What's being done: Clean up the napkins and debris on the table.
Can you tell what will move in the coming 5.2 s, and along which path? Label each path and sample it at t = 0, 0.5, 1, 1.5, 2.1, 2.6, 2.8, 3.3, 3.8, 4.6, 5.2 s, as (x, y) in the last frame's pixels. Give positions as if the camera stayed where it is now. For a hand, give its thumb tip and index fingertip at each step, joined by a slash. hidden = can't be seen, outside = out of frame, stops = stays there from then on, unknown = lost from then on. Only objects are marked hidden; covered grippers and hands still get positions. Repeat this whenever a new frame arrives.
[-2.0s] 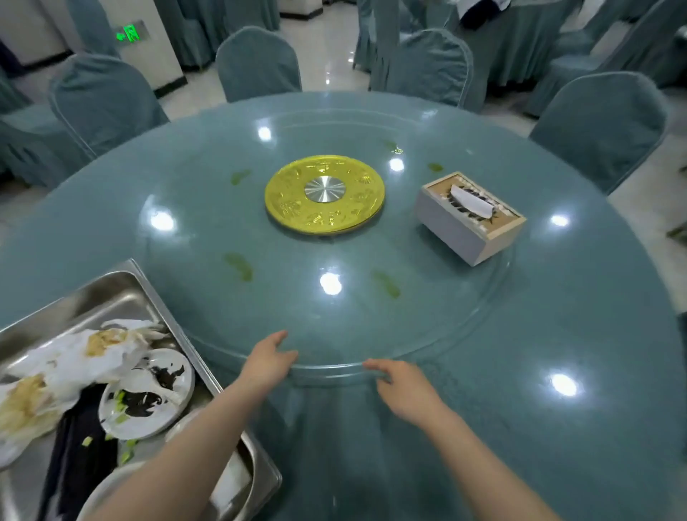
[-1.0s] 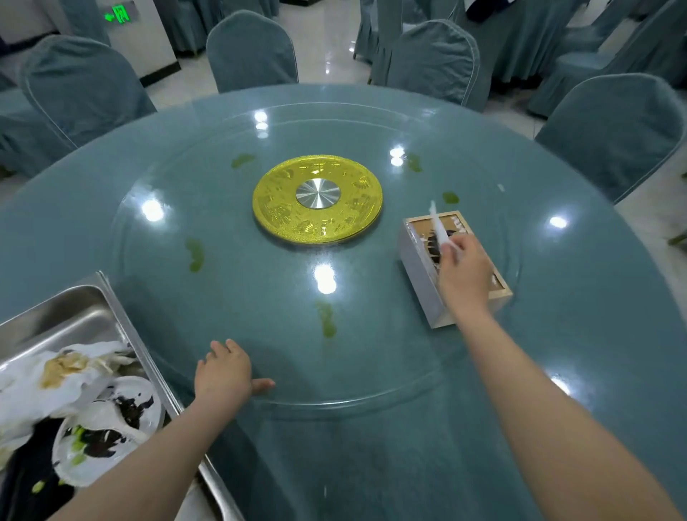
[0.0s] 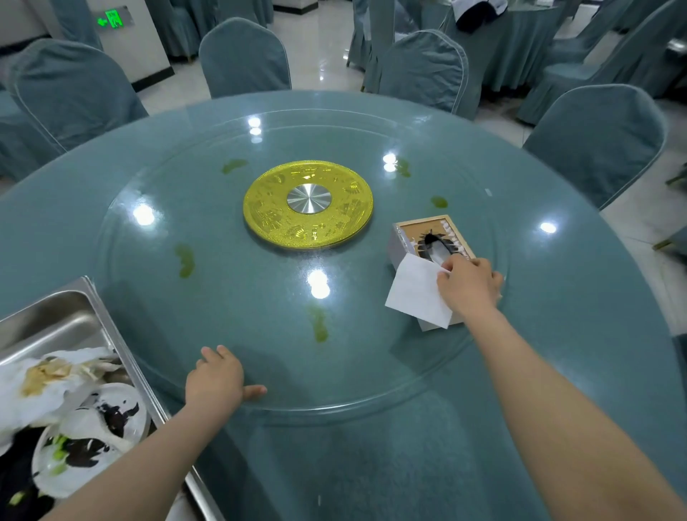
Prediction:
white paper napkins: (419, 290) (413, 275) (357, 330) (339, 322) (371, 278) (333, 304) (340, 304) (393, 275) (305, 296) (291, 272) (301, 318)
left hand: (265, 383)/(213, 343) (268, 384)/(214, 342) (274, 384)/(226, 350) (257, 380)/(216, 325) (265, 395)/(247, 333) (289, 396)/(270, 333) (288, 393)/(277, 334) (296, 365)/(298, 341) (260, 354)/(223, 298) (280, 379)/(247, 312) (294, 374)/(259, 315)
right hand: (447, 270)/(442, 272) (434, 275)/(429, 259) (360, 346)/(359, 326) (349, 342)/(353, 318) (385, 310)/(379, 283) (352, 341)/(326, 312) (360, 338)/(334, 312) (429, 313)/(415, 286) (318, 347)/(315, 321) (307, 312)/(304, 294) (322, 359)/(298, 340)

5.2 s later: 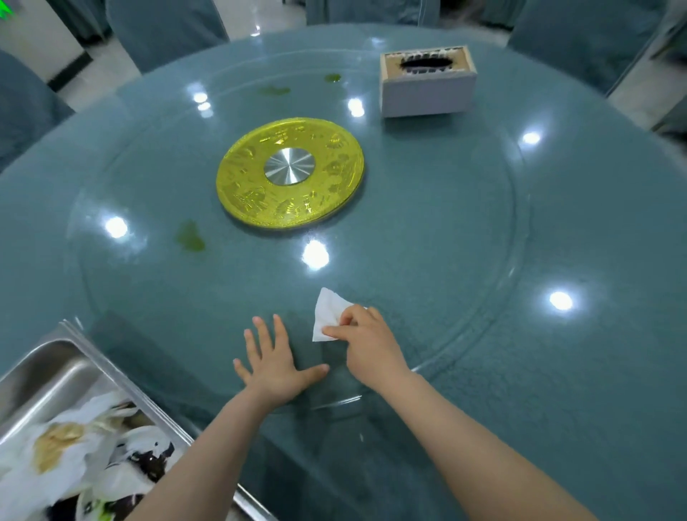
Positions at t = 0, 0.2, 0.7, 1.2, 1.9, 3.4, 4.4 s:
white paper napkins: (333, 316) (373, 307) (396, 306) (395, 306) (343, 227) (416, 316) (367, 286)
left hand: (329, 366)/(273, 312) (353, 369)/(309, 318) (279, 328)/(253, 293) (233, 305)/(187, 277) (314, 346)/(246, 291) (283, 340)/(245, 292) (197, 337)/(140, 292)
right hand: (356, 342)/(323, 329) (399, 336)/(365, 320) (410, 344)/(383, 317) (411, 334)/(387, 320) (343, 246)/(336, 233) (420, 326)/(409, 303) (381, 308)/(367, 296)

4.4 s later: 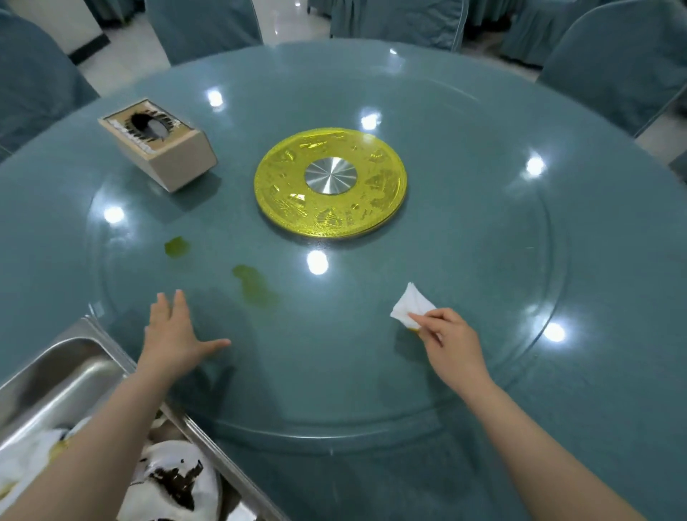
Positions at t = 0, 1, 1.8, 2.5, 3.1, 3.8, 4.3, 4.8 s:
white paper napkins: (412, 308) (319, 324) (295, 314) (308, 288) (395, 325) (339, 328) (391, 269) (314, 321)
left hand: (229, 344)/(173, 291) (288, 363)/(205, 323) (298, 386)/(219, 328) (336, 382)/(244, 340) (307, 375)/(223, 320) (337, 418)/(265, 333) (336, 416)/(265, 333) (293, 382)/(260, 330)
right hand: (426, 333)/(412, 319) (320, 345)/(315, 340) (302, 338)/(289, 330) (320, 313)/(299, 290) (417, 345)/(389, 332) (350, 347)/(331, 331) (398, 296)/(387, 295) (340, 331)/(306, 328)

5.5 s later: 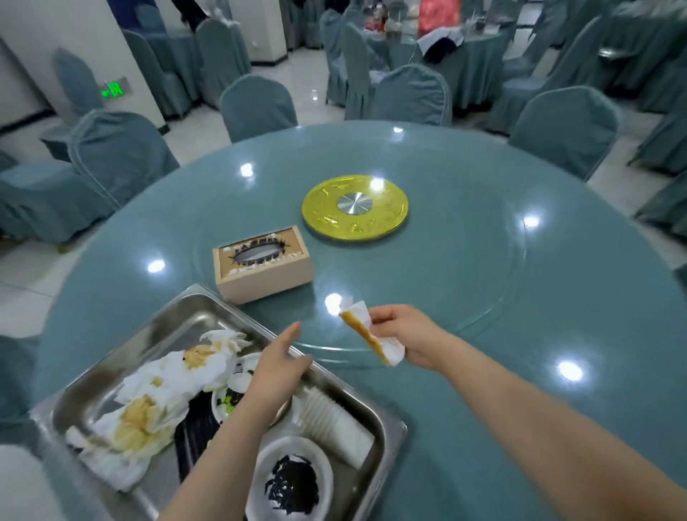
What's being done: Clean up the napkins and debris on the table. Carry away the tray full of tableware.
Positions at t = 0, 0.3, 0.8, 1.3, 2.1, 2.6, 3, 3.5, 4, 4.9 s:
white paper napkins: (371, 333) (341, 342) (304, 360) (289, 376) (266, 437) (225, 439) (225, 439) (225, 439) (335, 513) outside
steel tray of dirty tableware: (220, 424) (220, 424) (220, 424) (220, 424) (220, 424) (220, 424) (220, 424) (245, 421) (327, 490) outside
left hand: (309, 360)/(300, 322) (304, 377)/(314, 333) (273, 405)/(278, 385) (229, 427)/(236, 424) (224, 484)/(219, 472) outside/(168, 512) outside outside outside outside/(226, 487)
right hand: (371, 337)/(354, 325) (337, 351)/(320, 342) (316, 363)/(302, 359) (311, 373)/(287, 382) (261, 454)/(257, 439) (272, 465)/(263, 437) (314, 520)/(346, 442) outside/(366, 470) outside/(524, 505) outside/(607, 508)

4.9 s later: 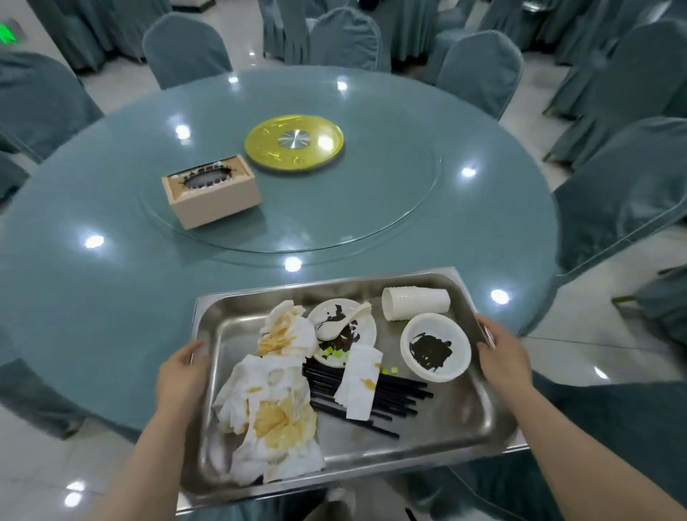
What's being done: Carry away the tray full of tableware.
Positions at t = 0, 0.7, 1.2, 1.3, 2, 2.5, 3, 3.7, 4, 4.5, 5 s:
white paper napkins: (360, 381) (652, 422) outside outside hidden hidden hidden hidden hidden hidden hidden
steel tray of dirty tableware: (343, 381) (677, 443) outside hidden hidden hidden hidden hidden hidden hidden hidden
left hand: (205, 360)/(202, 343) (435, 278)/(441, 253) outside outside unknown
right hand: (482, 346)/(473, 315) outside unknown

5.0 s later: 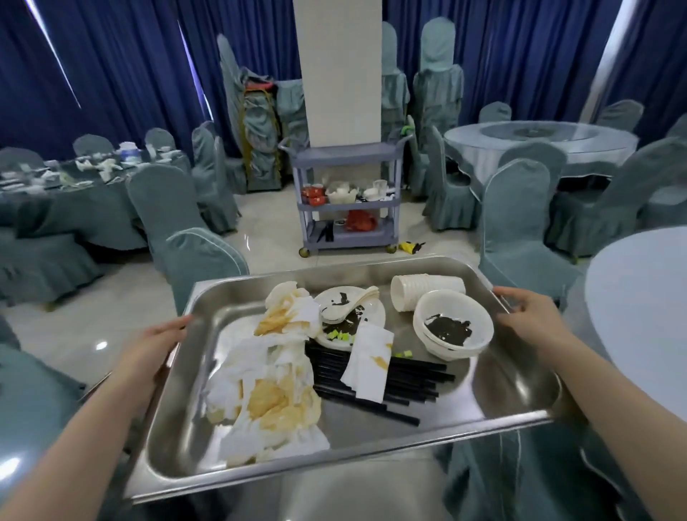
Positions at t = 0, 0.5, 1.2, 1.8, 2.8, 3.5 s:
white paper napkins: (368, 361) (372, 246) (360, 187) (347, 161) (354, 155) (354, 156)
steel tray of dirty tableware: (346, 365) (360, 248) (349, 188) (339, 162) (351, 155) (349, 156)
left hand: (187, 337)/(197, 319) (274, 228)/(271, 217) (301, 174)/(298, 165) (304, 151)/(300, 146) (312, 142)/(310, 145) (316, 145)/(314, 146)
right hand: (498, 319)/(488, 290) (448, 221)/(443, 206) (407, 173)/(406, 165) (383, 149)/(383, 144) (381, 145)/(381, 142) (379, 142)/(380, 141)

